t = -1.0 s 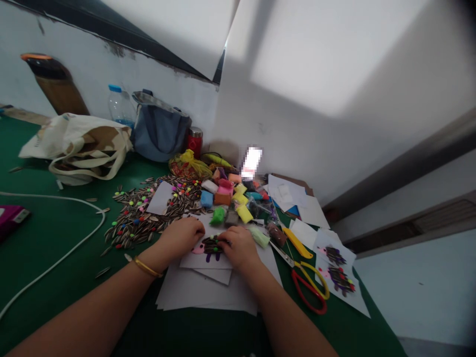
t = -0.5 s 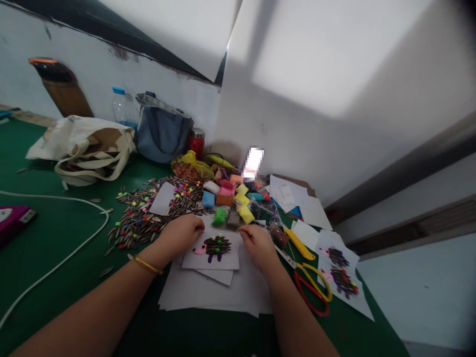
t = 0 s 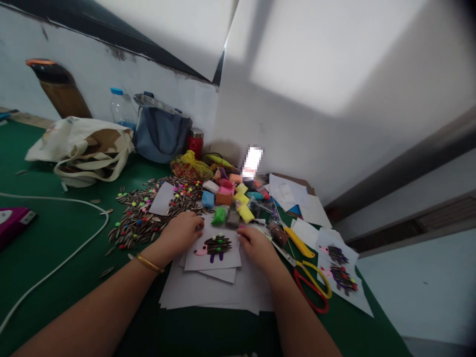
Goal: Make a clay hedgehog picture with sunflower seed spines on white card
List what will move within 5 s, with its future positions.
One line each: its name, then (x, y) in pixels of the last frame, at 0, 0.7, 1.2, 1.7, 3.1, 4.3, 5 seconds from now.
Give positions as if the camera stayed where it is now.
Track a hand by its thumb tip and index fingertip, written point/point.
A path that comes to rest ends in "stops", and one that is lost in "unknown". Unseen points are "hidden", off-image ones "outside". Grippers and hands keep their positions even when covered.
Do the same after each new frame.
pink clay sculpting tool: hidden hidden hidden (247, 259) (235, 284) (229, 288) hidden
left hand: (200, 231)/(201, 230) (193, 246)/(192, 246) (197, 264)/(210, 237) (198, 268)/(211, 236) (199, 268)/(210, 236) (200, 267)/(211, 236) (194, 254)/(205, 242)
right hand: (242, 237)/(236, 232) (248, 230)/(247, 232) (251, 228)/(249, 228) (251, 256)/(242, 254) (233, 278)/(231, 286) (232, 283)/(232, 287) (259, 260)/(251, 250)

